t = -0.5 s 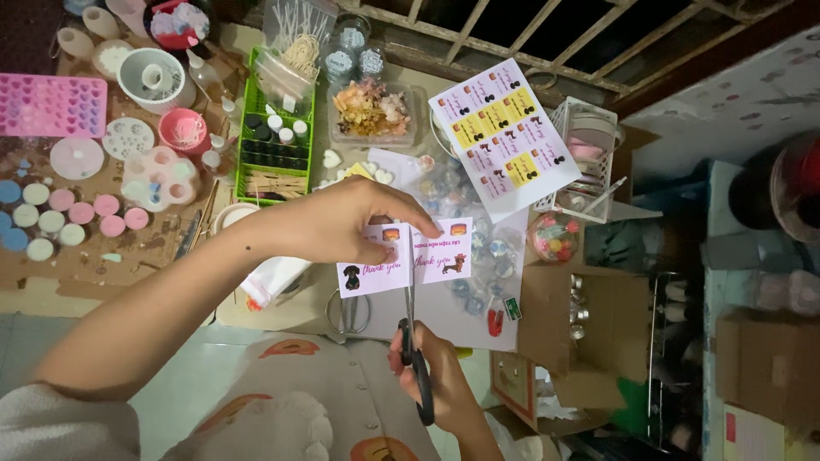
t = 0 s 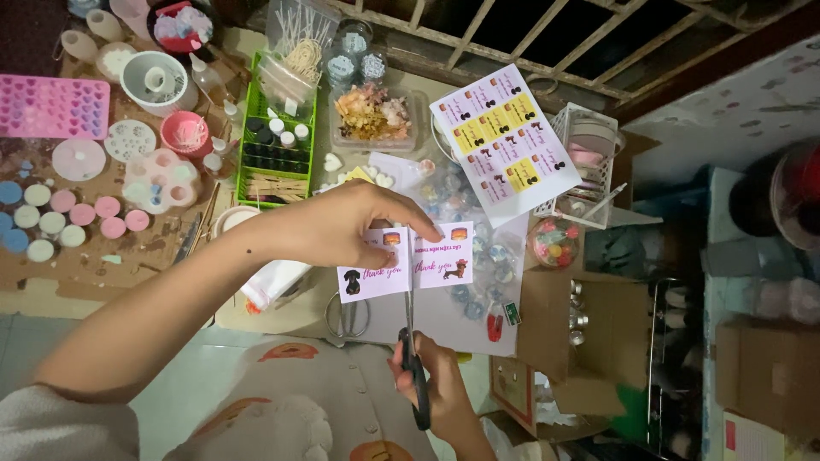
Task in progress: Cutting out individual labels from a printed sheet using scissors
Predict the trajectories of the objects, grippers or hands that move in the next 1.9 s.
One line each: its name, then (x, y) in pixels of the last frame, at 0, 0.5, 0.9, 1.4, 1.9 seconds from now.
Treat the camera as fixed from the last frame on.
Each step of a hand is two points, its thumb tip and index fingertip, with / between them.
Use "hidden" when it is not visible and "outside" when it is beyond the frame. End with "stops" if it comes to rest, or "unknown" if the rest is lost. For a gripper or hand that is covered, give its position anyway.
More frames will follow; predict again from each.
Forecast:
black-handled scissors: (411, 341) (408, 341) (408, 341) (421, 307) (414, 301)
pair of pink thank-you dog labels: (404, 260) (400, 262) (399, 260) (339, 178) (354, 217)
left hand: (377, 263)/(432, 245) (376, 265)/(435, 239) (376, 265)/(432, 237) (318, 205)/(328, 182) (342, 233)/(348, 216)
right hand: (390, 372)/(396, 365) (389, 373)/(395, 372) (393, 374)/(396, 359) (419, 330)/(435, 332) (355, 274)/(366, 243)

